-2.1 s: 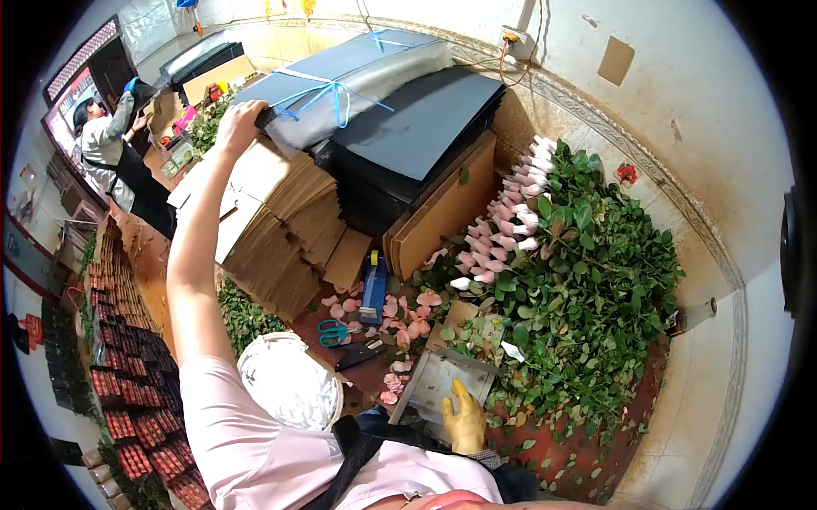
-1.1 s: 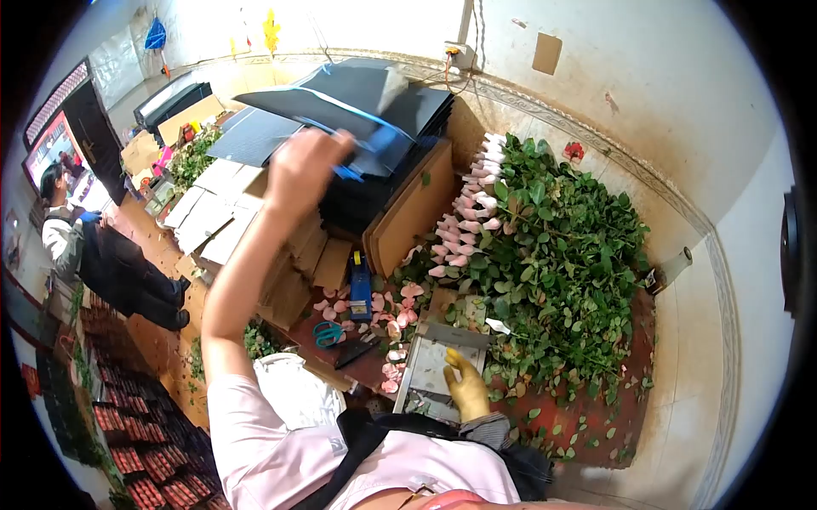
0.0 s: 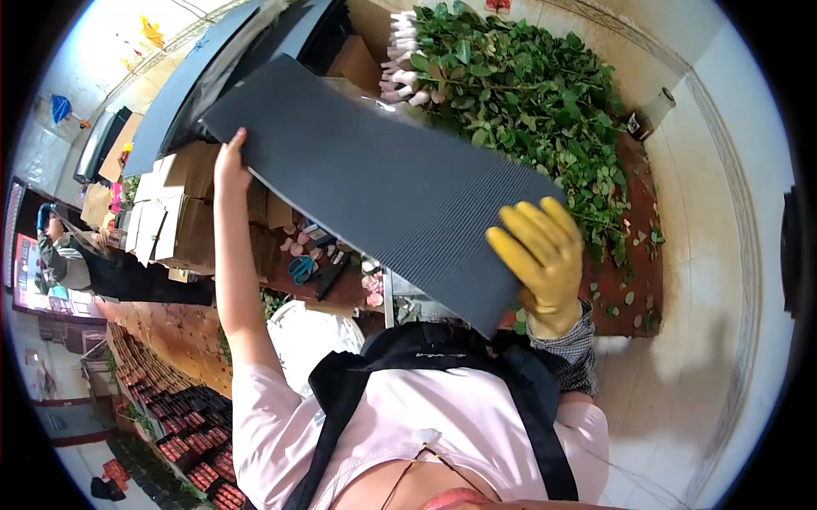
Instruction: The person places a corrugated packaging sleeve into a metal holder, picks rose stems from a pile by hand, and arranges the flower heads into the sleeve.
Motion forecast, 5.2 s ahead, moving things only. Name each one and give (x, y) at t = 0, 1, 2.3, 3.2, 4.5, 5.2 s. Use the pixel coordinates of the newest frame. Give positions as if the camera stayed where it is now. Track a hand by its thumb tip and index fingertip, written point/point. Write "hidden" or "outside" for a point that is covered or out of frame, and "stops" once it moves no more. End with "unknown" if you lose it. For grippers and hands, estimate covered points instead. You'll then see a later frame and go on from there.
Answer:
black corrugated sleeve: (383, 185) (548, 255) (411, 261) (433, 279) (428, 272) (426, 275)
left hand: (239, 125)/(246, 125) (436, 264)/(439, 251) (360, 269)/(355, 268) (423, 290)/(423, 250) (380, 274)/(378, 269) (292, 208)/(277, 205)
right hand: (512, 253)/(490, 229) (612, 253)/(616, 247) (414, 253)/(410, 240) (423, 227)/(431, 215) (438, 280)/(421, 244) (437, 281)/(419, 244)

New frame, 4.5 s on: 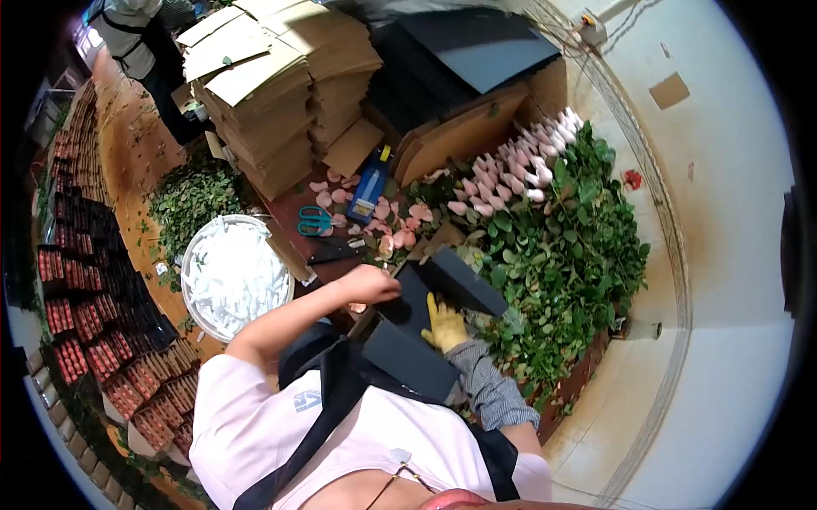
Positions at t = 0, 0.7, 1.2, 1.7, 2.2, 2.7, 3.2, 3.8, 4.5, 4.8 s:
black corrugated sleeve: (415, 316) (407, 314) (386, 302) (407, 320) (413, 324) (396, 333) (388, 327) (436, 316) (423, 317) (423, 317)
small brown cardboard piece: (354, 147) (361, 140) (340, 191) (391, 294) (413, 295) (419, 303) (434, 301) (433, 302) (445, 303) (445, 305)
left hand: (392, 297)/(392, 291) (359, 165)/(349, 148) (339, 218)/(321, 168) (388, 282)/(387, 292) (405, 292)/(394, 288) (399, 298)/(391, 289) (415, 309)/(407, 307) (412, 318)/(403, 303) stops
right hand: (423, 332)/(433, 294) (421, 332)/(433, 294) (434, 317)/(434, 299) (431, 316)/(431, 295) (422, 329)/(435, 293) (420, 306)/(426, 292) (423, 317)/(421, 302) (409, 351)/(420, 345) (578, 233)/(589, 223) (549, 256)/(547, 253)

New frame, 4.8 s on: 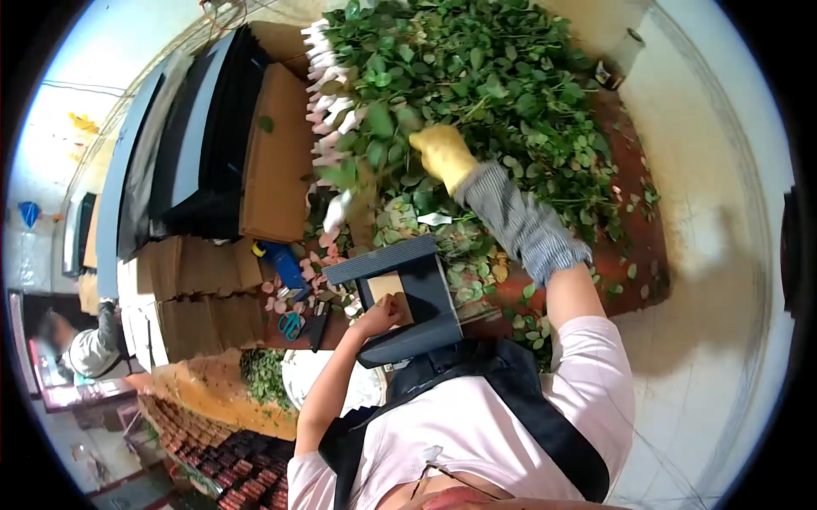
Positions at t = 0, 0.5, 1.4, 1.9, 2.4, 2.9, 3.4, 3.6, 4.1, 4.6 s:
rose stem with netted bud: (402, 159) (463, 286) (461, 302) (461, 302) (461, 302) hidden hidden hidden hidden hidden
rose stem with netted bud: hidden hidden (445, 126) (448, 169) (442, 289) (457, 301) stops
rose stem with netted bud: hidden hidden hidden hidden (469, 215) (469, 215) (469, 215) (469, 215) (481, 204) (467, 199)
left hand: (402, 314)/(394, 304) (391, 291)/(397, 300) (398, 317)/(397, 309) (398, 316)/(397, 308) (396, 315)/(393, 304) (388, 312)/(390, 303) (396, 317)/(390, 303) (395, 306)/(387, 294) (394, 317)/(387, 301) (395, 319)/(389, 301)
right hand: (423, 141)/(420, 141) (485, 288)/(486, 293) (468, 135)/(468, 130) (492, 156)/(490, 143) (514, 277)/(505, 267) (512, 294)/(506, 287) (482, 226)/(479, 207) (479, 200)/(477, 187) (508, 177)/(510, 178) (476, 198)/(479, 186)

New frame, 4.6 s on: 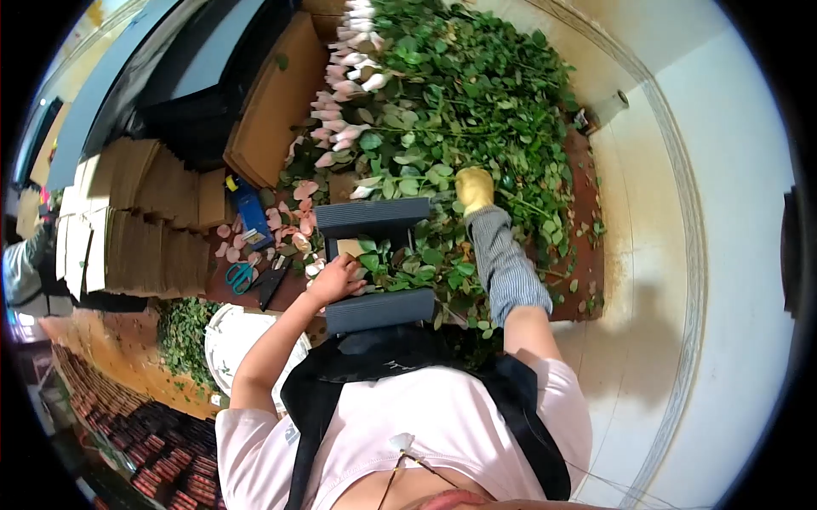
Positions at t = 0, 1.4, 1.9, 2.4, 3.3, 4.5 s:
rose stem with netted bud: (453, 185) (435, 261) (447, 259) (431, 266) (431, 266) hidden
rose stem with netted bud: hidden hidden hidden (549, 240) (496, 210) (496, 210)
right hand: (460, 186)/(465, 177) (455, 238)/(449, 225) (494, 256)/(491, 248) (602, 241)/(602, 222) (460, 267)/(463, 251) (470, 192)/(471, 173)

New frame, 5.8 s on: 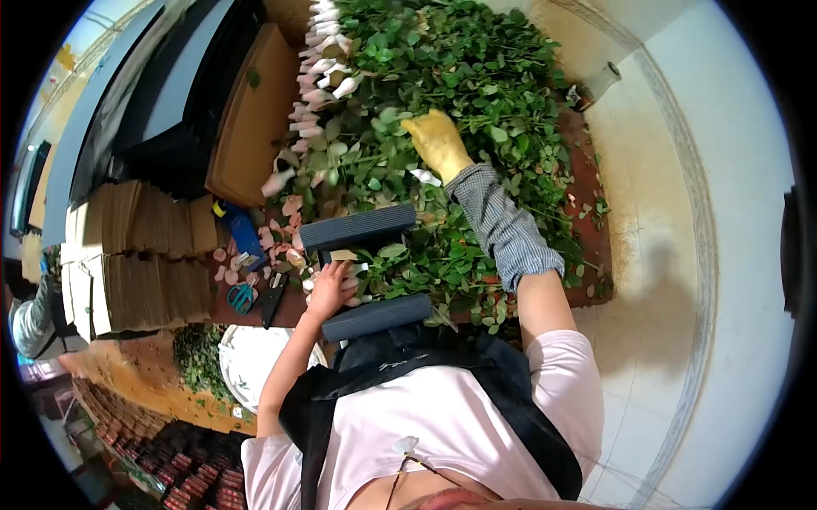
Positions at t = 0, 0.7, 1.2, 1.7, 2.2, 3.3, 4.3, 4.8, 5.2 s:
rose stem with netted bud: (485, 207) (485, 207) (485, 207) (485, 207) (485, 207) (485, 207) (468, 175) (467, 193) (467, 193)
rose stem with netted bud: (383, 140) (381, 165) (372, 175) (372, 174) (393, 210) (414, 265) stops
right hand: (419, 138)/(410, 129) (390, 171)/(388, 167) (393, 177)/(392, 170) (390, 177)/(388, 174) (442, 219)/(436, 211) (446, 162)/(442, 140) (497, 183)/(492, 171) (449, 103)/(448, 88) (440, 97)/(438, 98)

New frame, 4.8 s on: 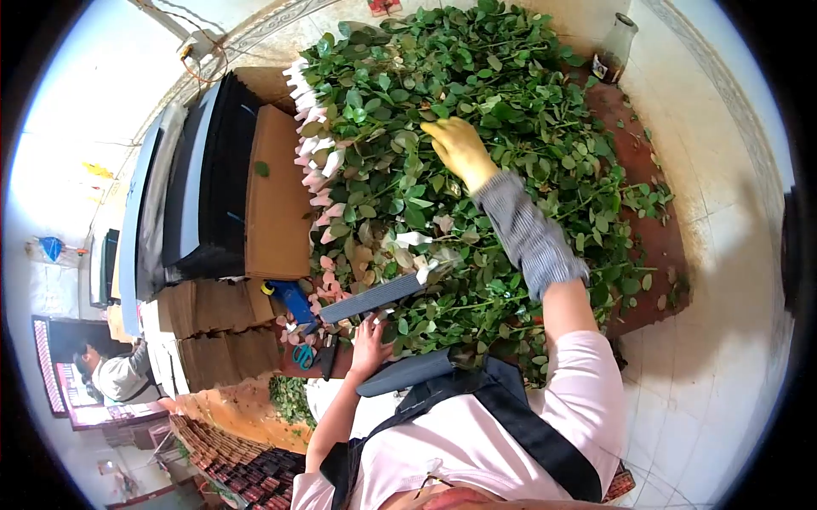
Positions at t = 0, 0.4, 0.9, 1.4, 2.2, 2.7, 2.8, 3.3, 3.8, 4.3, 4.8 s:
rose stem with netted bud: (415, 130) (412, 134) (402, 296) (451, 303) (397, 338) (370, 354) (396, 336) (442, 321) (445, 311) stops
white foam bud net: hidden hidden hidden hidden hidden hidden hidden (387, 354) (389, 354) (388, 354) (327, 353)
left hand: (391, 344)/(384, 322) (390, 345)/(383, 322) (394, 342)/(380, 322) (392, 344)/(380, 328) (356, 359)/(358, 351) (342, 370)/(344, 366) (345, 362)/(346, 356) (370, 351)/(373, 347) (383, 354)/(379, 360) (390, 356)/(380, 359) (318, 354)/(320, 359)
right hand: (437, 144)/(430, 128) (432, 136)/(432, 137) (477, 264)/(467, 264) (488, 299)/(484, 294) (398, 347)/(405, 333) (412, 342)/(402, 337) (445, 330)/(435, 322) (476, 326)/(467, 298) (412, 350)/(419, 341) (405, 350)/(413, 344) (405, 351)/(406, 342)

